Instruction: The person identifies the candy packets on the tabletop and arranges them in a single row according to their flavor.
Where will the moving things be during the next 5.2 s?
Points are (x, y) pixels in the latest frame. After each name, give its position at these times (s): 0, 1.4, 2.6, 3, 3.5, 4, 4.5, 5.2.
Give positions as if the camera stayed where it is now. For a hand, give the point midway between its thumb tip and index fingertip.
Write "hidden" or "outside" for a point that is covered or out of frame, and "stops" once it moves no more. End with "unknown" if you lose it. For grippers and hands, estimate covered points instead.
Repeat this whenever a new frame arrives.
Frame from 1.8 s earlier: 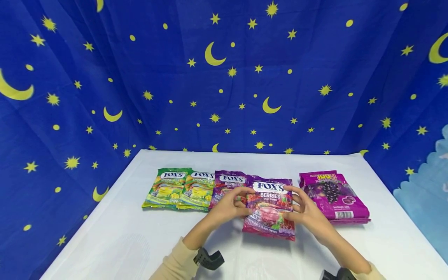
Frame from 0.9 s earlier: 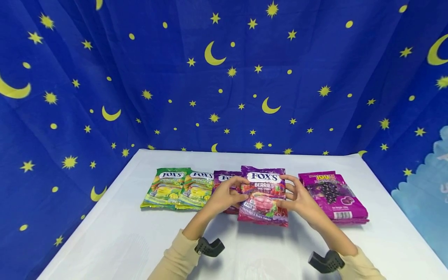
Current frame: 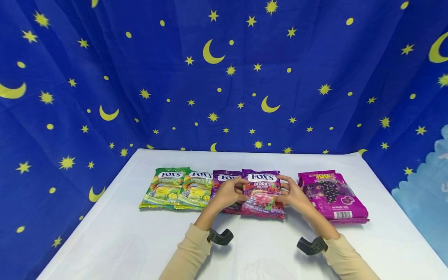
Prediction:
left hand: (248, 191) (247, 193) (260, 189) (284, 196) (302, 199) (306, 197) (308, 195) (305, 190)
right hand: (274, 187) (271, 193) (299, 187) (323, 185) (345, 185) (344, 188) (342, 189) (344, 193)

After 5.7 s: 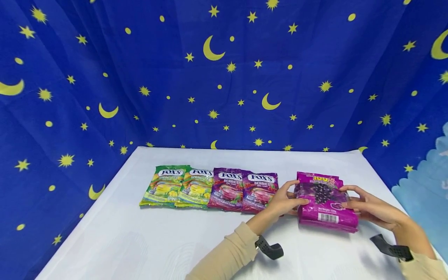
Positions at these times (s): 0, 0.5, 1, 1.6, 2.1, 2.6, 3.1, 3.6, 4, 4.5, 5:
stack of magenta 100 grape gummy packets: (325, 201) (314, 199) (301, 194) (284, 190) (273, 186) (271, 185) (272, 186) (273, 186) (278, 187) (294, 191) (307, 192)
left hand: (303, 192) (293, 189) (281, 185) (265, 181) (255, 177) (253, 177) (253, 178) (255, 178) (260, 180) (275, 183) (289, 186)
right hand: (340, 195) (329, 196) (316, 192) (299, 186) (289, 181) (288, 179) (289, 181) (290, 182) (296, 184) (311, 187) (324, 187)

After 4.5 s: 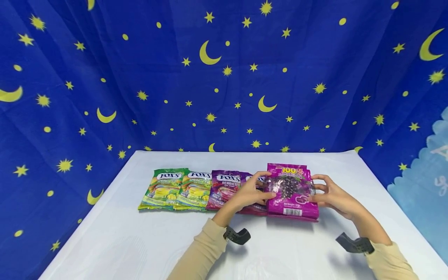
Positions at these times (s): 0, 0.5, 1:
stack of magenta 100 grape gummy packets: (290, 191) (304, 191) (305, 193)
left hand: (272, 184) (286, 186) (287, 187)
right hand: (308, 186) (320, 187) (321, 188)

